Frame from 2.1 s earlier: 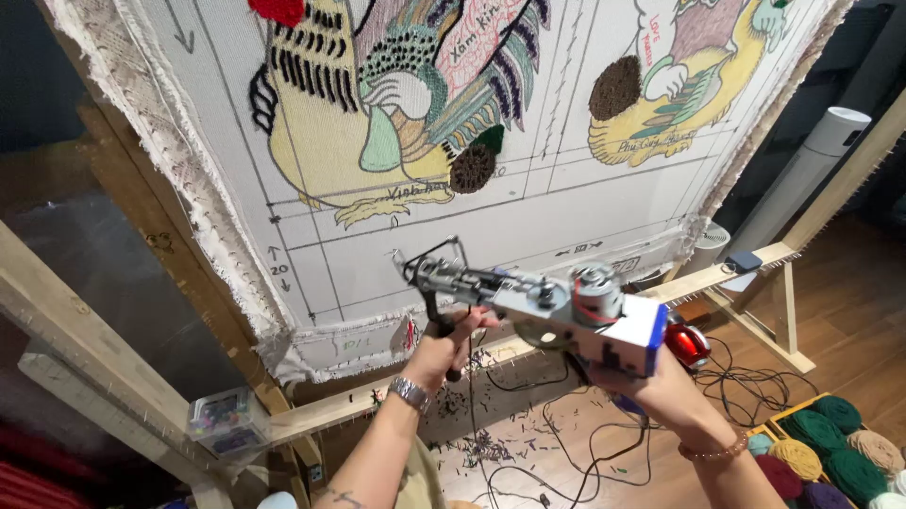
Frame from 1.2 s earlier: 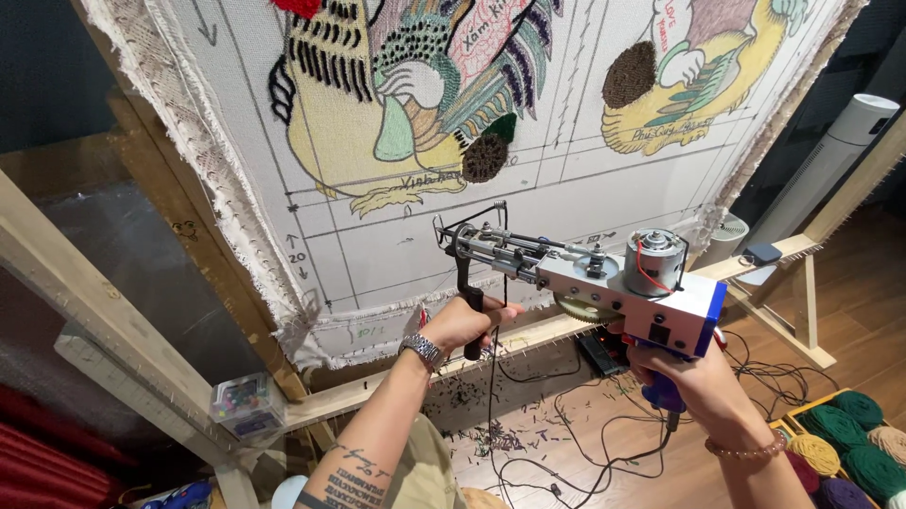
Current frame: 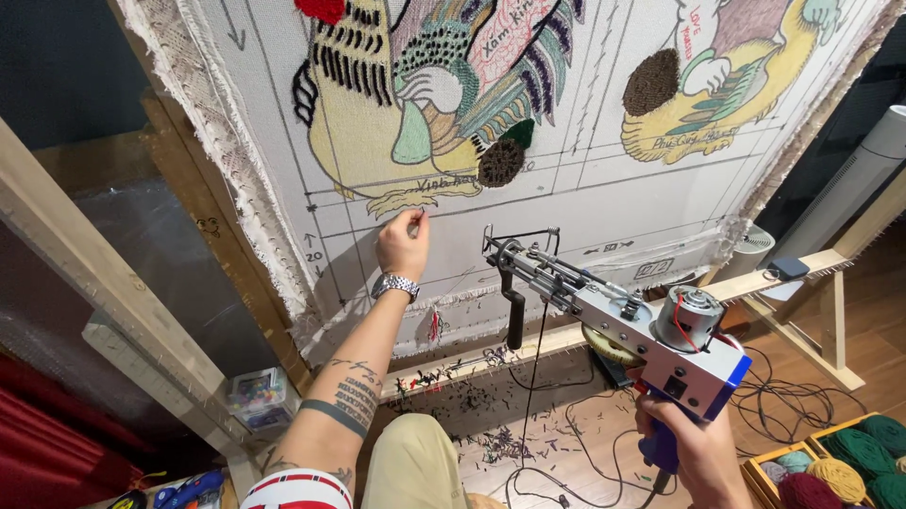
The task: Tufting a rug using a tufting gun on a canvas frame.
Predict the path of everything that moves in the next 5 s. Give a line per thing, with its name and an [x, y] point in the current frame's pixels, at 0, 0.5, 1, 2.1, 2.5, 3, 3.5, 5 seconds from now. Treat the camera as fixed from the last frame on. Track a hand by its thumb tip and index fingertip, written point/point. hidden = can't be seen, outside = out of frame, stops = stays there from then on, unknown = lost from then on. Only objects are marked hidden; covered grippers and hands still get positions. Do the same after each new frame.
blue and silver tufting gun: [630, 328] [616, 331] [597, 332] [612, 339] [631, 343] [639, 340] [641, 338] [602, 283]
left hand: [423, 215]/[423, 215] [435, 254]/[429, 236] [445, 286]/[436, 289] [471, 312]/[467, 322] [465, 300]/[466, 308] [483, 298]/[480, 306] [507, 303]/[499, 305] [506, 275]/[502, 269]
right hand: [645, 398]/[647, 381] [634, 398]/[635, 385] [613, 396]/[612, 386] [626, 405]/[625, 387] [646, 406]/[646, 402] [652, 399]/[646, 380] [652, 393]/[656, 376] [649, 349]/[625, 340]

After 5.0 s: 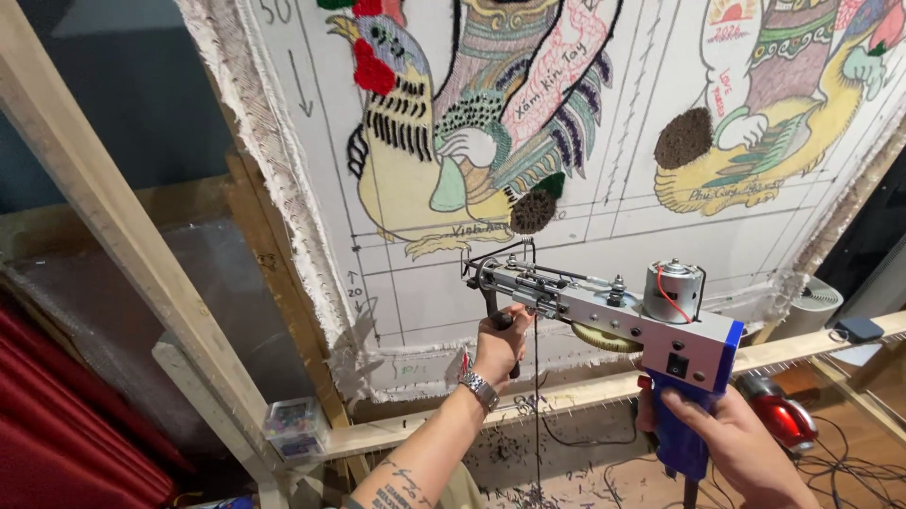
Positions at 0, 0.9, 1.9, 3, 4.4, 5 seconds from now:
blue and silver tufting gun: [623, 325] [604, 296] [616, 314] [629, 318] stops
left hand: [530, 313]/[526, 307] [515, 281]/[516, 275] [525, 290]/[523, 289] [539, 297]/[535, 294] [545, 306]/[541, 303] [547, 309]/[545, 305]
right hand: [667, 394]/[645, 384] [612, 349]/[603, 339] [625, 373]/[624, 365] [633, 386]/[619, 366] [643, 390]/[627, 371] [642, 395]/[630, 375]

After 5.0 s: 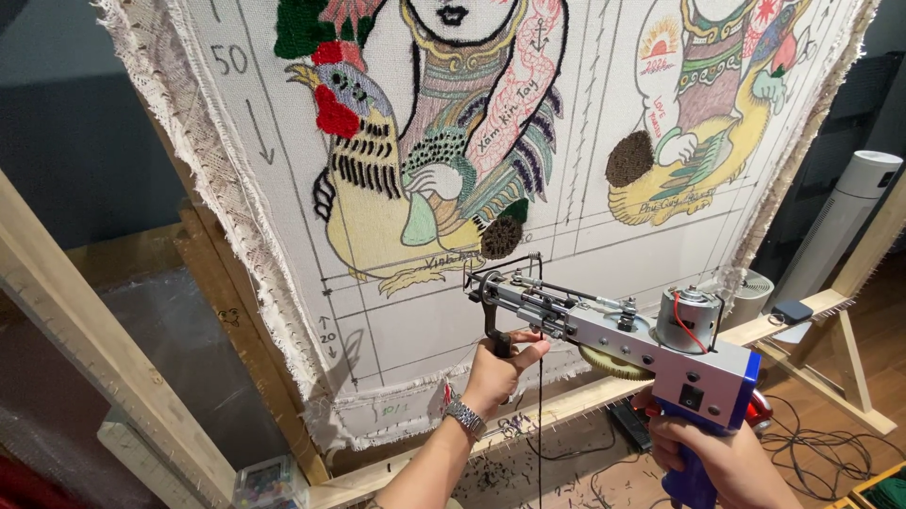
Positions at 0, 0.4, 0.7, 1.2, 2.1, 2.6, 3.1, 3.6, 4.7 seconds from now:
blue and silver tufting gun: [633, 348] [631, 349] [630, 349] [618, 308] [585, 295] [594, 305] [597, 304] [589, 289] [542, 275]
left hand: [548, 344]/[544, 339] [547, 347]/[542, 342] [545, 344]/[541, 341] [532, 310]/[531, 304] [509, 296]/[512, 298] [517, 303]/[510, 309] [515, 298]/[515, 297] [498, 288]/[500, 287] [467, 268]/[467, 266]
right hand: [656, 422]/[639, 402] [652, 423]/[635, 406] [653, 421]/[633, 405] [635, 388]/[627, 367] [604, 365]/[609, 359] [618, 378]/[637, 387] [602, 373]/[596, 356] [593, 357]/[578, 346] [539, 342]/[530, 327]

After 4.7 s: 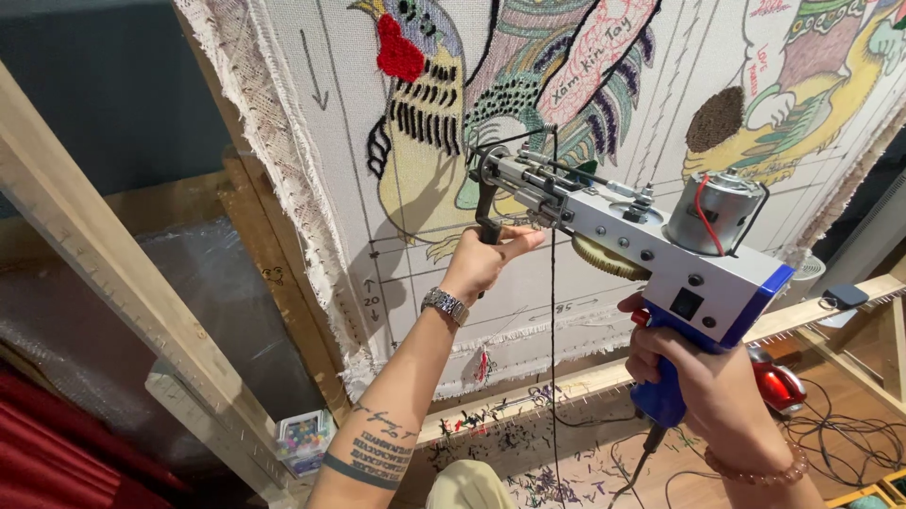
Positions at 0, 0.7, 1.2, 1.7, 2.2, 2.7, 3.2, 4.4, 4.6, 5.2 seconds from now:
blue and silver tufting gun: [637, 252] [621, 243] [608, 233] [592, 225] [587, 199] [579, 211] [619, 267] [603, 248] [597, 241] [585, 235]
left hand: [540, 238]/[538, 235] [531, 234]/[527, 233] [522, 226]/[520, 228] [504, 214]/[495, 221] [497, 196]/[493, 204] [483, 203]/[489, 211] [524, 261]/[549, 256] [489, 238]/[501, 237] [486, 236]/[498, 236] [476, 235]/[493, 237]
right hand: [637, 330]/[623, 311] [622, 320]/[609, 303] [602, 313]/[590, 289] [568, 289]/[552, 274] [577, 269]/[564, 273] [548, 293]/[534, 277] [603, 352]/[586, 327] [580, 337]/[560, 319] [571, 328]/[553, 315] [565, 324]/[545, 310]

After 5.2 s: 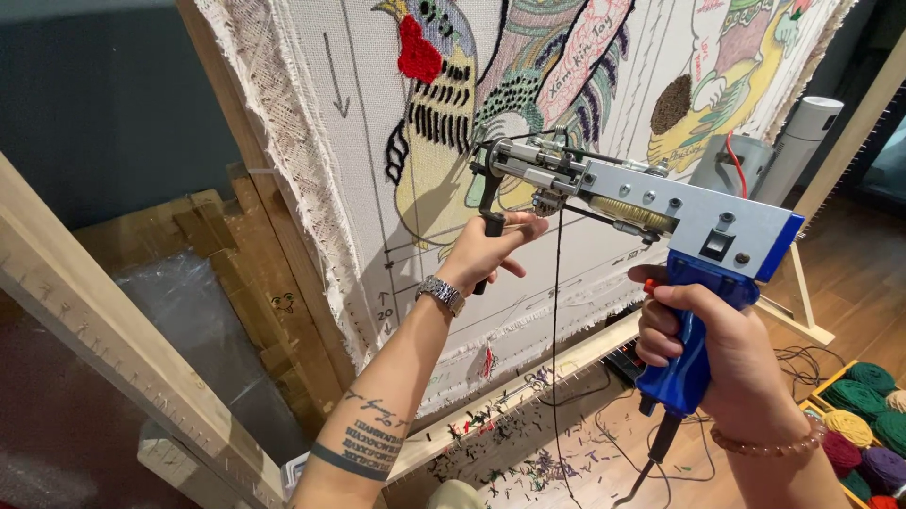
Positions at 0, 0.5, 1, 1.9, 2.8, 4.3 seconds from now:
blue and silver tufting gun: [657, 209] [660, 210] [657, 206] [668, 210] [616, 201] [587, 188]
left hand: [542, 225]/[542, 226] [543, 225]/[536, 220] [544, 222]/[536, 216] [551, 226]/[541, 217] [492, 198]/[462, 218] [452, 169]/[432, 184]
right hand: [659, 292]/[632, 284] [663, 294]/[634, 288] [658, 290]/[674, 307] [671, 297]/[687, 312] [592, 261]/[574, 248] [558, 244]/[551, 230]

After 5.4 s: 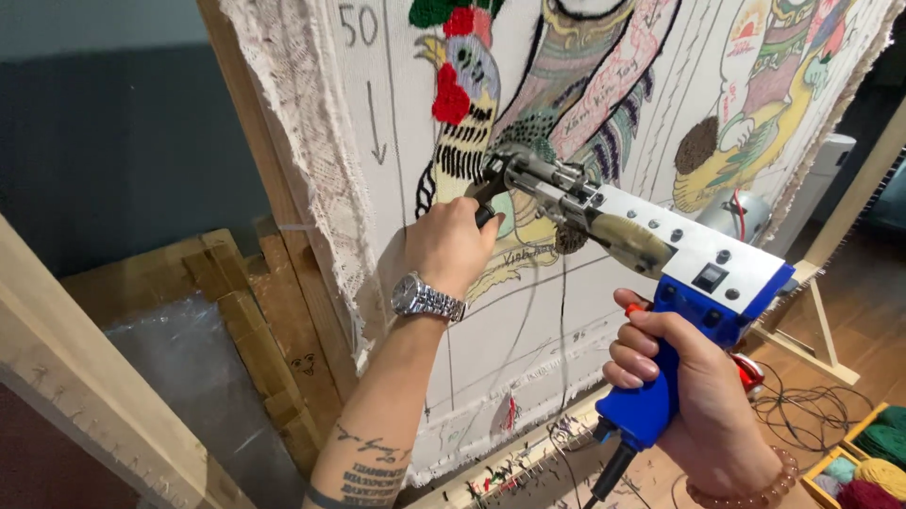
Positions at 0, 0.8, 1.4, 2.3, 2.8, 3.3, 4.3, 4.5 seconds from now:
blue and silver tufting gun: [660, 243] [659, 246] [640, 227] [656, 187] [686, 191] [763, 293] [871, 271] [848, 275]
left hand: [498, 220]/[478, 236] [505, 210]/[488, 229] [500, 174]/[481, 192] [508, 159]/[476, 170] [522, 163]/[487, 171] [619, 255]/[607, 267] [716, 253]/[677, 266] [703, 263]/[695, 281]
right hand: [631, 316]/[621, 297] [643, 331]/[621, 313] [623, 293]/[604, 294] [644, 235]/[641, 237] [677, 234]/[657, 229] [799, 374]/[852, 414] outside outside

